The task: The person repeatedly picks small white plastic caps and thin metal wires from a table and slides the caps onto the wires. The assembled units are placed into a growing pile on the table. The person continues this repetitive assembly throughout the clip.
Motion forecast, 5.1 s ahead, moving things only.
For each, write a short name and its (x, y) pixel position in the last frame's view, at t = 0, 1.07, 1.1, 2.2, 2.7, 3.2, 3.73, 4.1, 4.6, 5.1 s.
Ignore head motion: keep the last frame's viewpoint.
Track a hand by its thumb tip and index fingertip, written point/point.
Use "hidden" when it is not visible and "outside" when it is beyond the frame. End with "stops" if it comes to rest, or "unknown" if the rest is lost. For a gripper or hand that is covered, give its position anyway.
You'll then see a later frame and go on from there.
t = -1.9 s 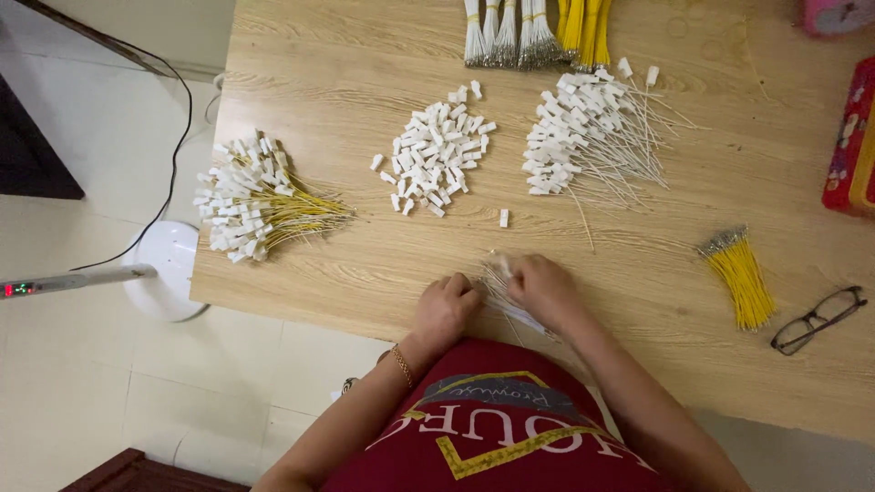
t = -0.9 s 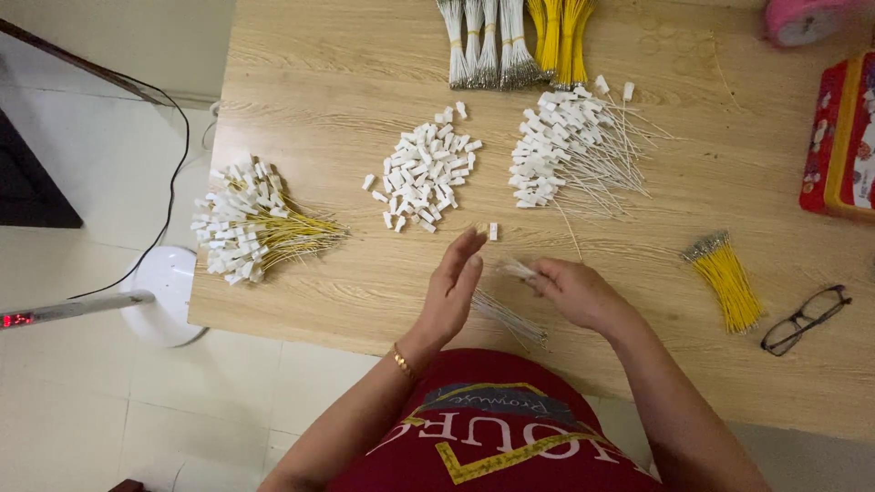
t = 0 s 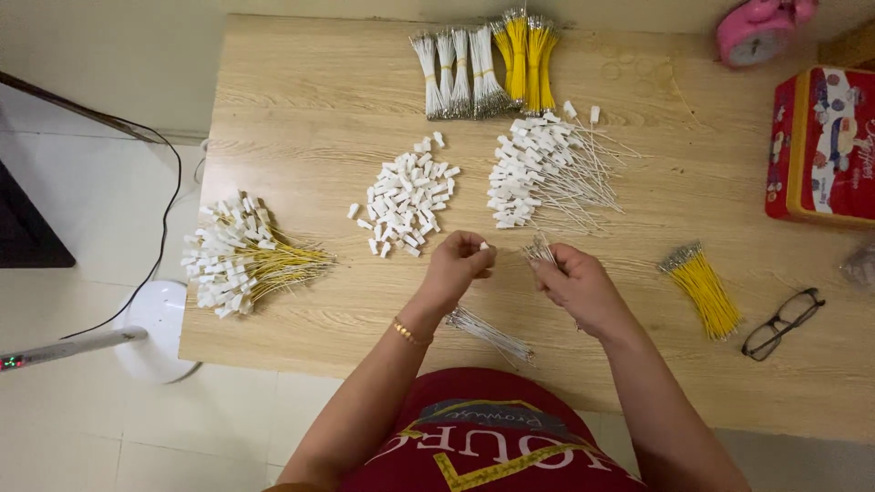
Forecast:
white plastic cap: hidden hidden hidden hidden hidden hidden (466, 227) (483, 238) (492, 245) (491, 245)
left hand: (494, 253)/(483, 243) (481, 239)/(486, 238) (482, 239)/(486, 239) (501, 254)/(493, 251) (440, 236)/(427, 225) (446, 231)/(434, 221) (459, 227)/(455, 228) (470, 233)/(478, 225) (496, 254)/(501, 230) (485, 244)/(485, 234)
right hand: (533, 265)/(533, 266) (516, 269)/(532, 276) (518, 268)/(533, 275) (540, 258)/(541, 263) (537, 252)/(545, 261) (522, 257)/(527, 267) (516, 258)/(526, 268) (515, 256)/(523, 259) (503, 257)/(507, 269) (513, 263)/(521, 264)

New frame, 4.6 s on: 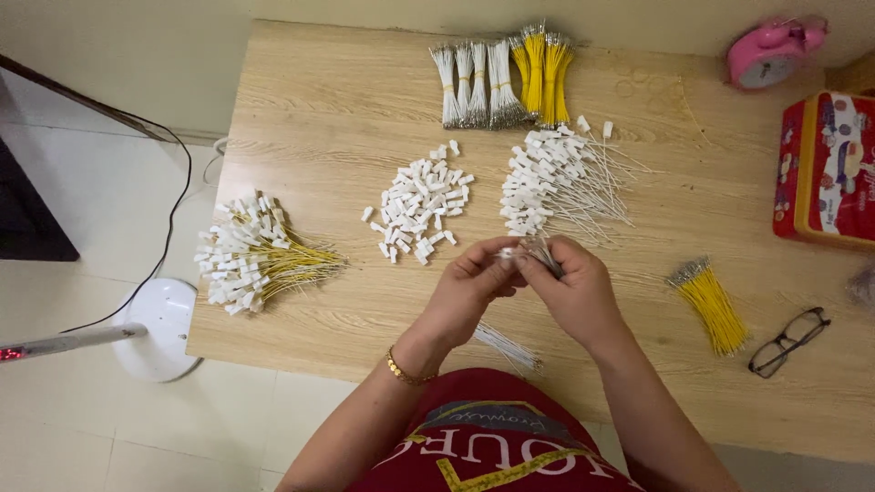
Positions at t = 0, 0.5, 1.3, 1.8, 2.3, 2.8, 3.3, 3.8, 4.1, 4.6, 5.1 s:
small bunch of white wires: (544, 254) (541, 262) (537, 260) (614, 238) (563, 259) (545, 252) (540, 255) (536, 262) (540, 262) (551, 260) (548, 251)
white plastic cap: (505, 253) (504, 252) (508, 256) (484, 268) stops
white plastic cap: hidden hidden hidden hidden hidden (501, 240) (506, 247) (510, 258) (522, 254) (533, 249) hidden
left hand: (509, 261)/(513, 238) (498, 251)/(498, 242) (518, 260)/(510, 254) (474, 255)/(463, 234) (460, 252)/(456, 239) (499, 244)/(503, 227) (507, 251)/(505, 235) (522, 261)/(515, 250) (475, 247)/(462, 229) (440, 239)/(432, 232) (485, 266)/(490, 255)
right hand: (517, 264)/(520, 276) (526, 270)/(534, 271) (530, 272)/(533, 271) (605, 239)/(600, 241) (543, 271)/(542, 266) (528, 263)/(531, 263) (529, 267)/(530, 269) (528, 274)/(535, 278) (535, 272)/(535, 276) (544, 269)/(545, 260) (542, 259)/(541, 256)

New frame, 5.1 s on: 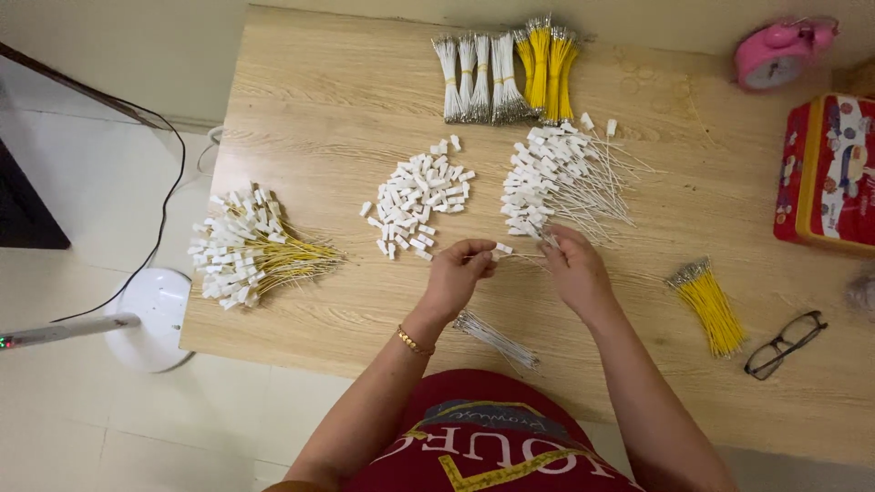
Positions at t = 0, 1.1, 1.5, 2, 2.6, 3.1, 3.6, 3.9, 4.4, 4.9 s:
small bunch of white wires: (551, 242) (552, 251) (558, 245) (555, 252) (543, 252) (524, 261) (556, 246) stops
white plastic cap: (494, 254) (519, 248) (520, 249) (506, 244) (515, 251) (506, 258) (506, 258) (506, 258) hidden hidden
left hand: (487, 256)/(492, 245) (513, 250)/(514, 243) (514, 250)/(516, 245) (501, 244)/(502, 230) (507, 251)/(507, 240) (487, 257)/(487, 240) (429, 242)/(430, 240) (461, 233)/(457, 225) (516, 253)/(514, 247) (501, 247)/(508, 234)
right hand: (544, 250)/(543, 247) (534, 262)/(534, 258) (533, 249)/(538, 256) (534, 261)/(537, 262) (532, 262)/(532, 259) (532, 275)/(527, 274) (550, 252)/(552, 254) (535, 265)/(534, 260) (528, 260)/(529, 260) (534, 260)/(538, 257)

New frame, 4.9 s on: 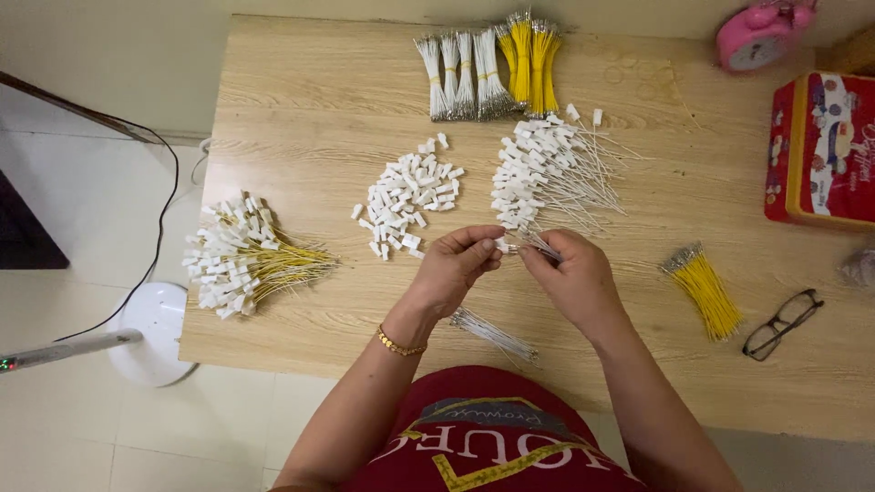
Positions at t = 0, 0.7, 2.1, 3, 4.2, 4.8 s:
left hand: (491, 244)/(498, 230) (487, 239)/(493, 233) (430, 261)/(407, 252) (497, 244)/(500, 240) (492, 247)/(493, 225) (496, 253)/(498, 232)

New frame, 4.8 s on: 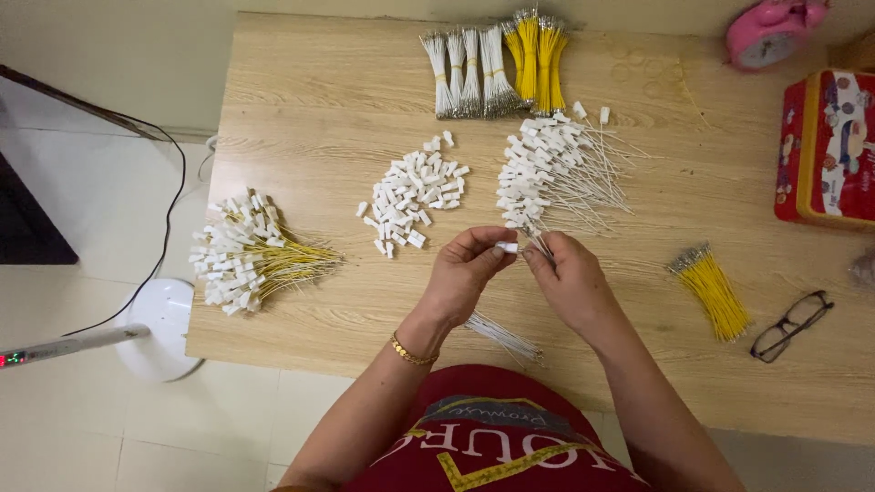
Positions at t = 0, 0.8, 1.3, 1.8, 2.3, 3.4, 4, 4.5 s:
white plastic cap: hidden hidden hidden hidden hidden (505, 234) (521, 242) (509, 252)
left hand: (500, 251)/(503, 231) (500, 258)/(498, 240) (503, 263)/(507, 249) (434, 229)/(425, 222) (466, 227)/(468, 209) (497, 236)/(497, 218) (511, 239)/(506, 230) (476, 242)/(475, 228)
right hand: (529, 254)/(533, 256) (517, 258)/(523, 273) (529, 262)/(528, 274) (546, 248)/(550, 237) (528, 251)/(531, 247) (532, 255)/(533, 265) (533, 255)/(534, 254) (533, 264)/(532, 264)

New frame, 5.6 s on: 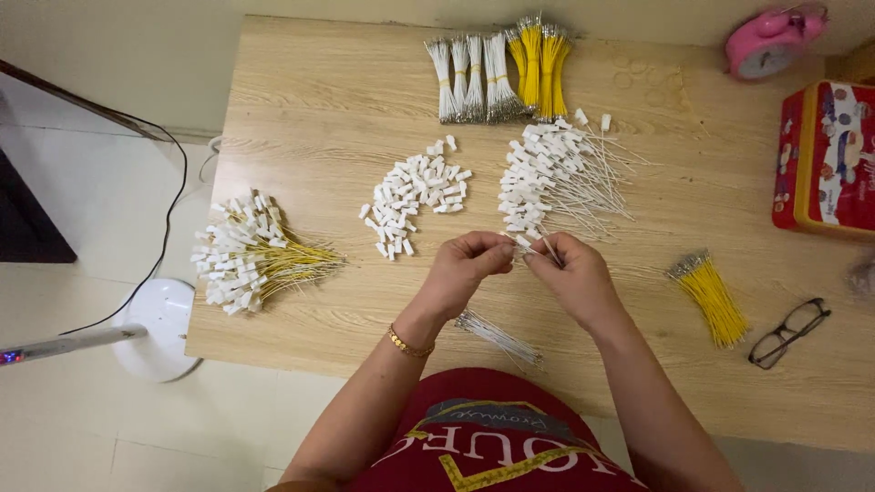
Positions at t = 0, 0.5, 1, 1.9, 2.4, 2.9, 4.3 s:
white plastic cap: (514, 246) (514, 244) (510, 244) (520, 256) (504, 264) (504, 264) hidden
white plastic cap: hidden hidden hidden hidden hidden (494, 213) (522, 240)
left hand: (509, 251)/(508, 242) (501, 244)/(510, 238) (498, 239)/(506, 233) (508, 248)/(510, 249) (448, 224)/(449, 215) (494, 216)/(491, 207) (510, 231)/(513, 230)
right hand: (531, 264)/(533, 253) (537, 259)/(534, 255) (541, 258)/(535, 252) (532, 271)/(533, 264) (543, 267)/(539, 263) (544, 245)/(541, 240) (535, 254)/(536, 250)

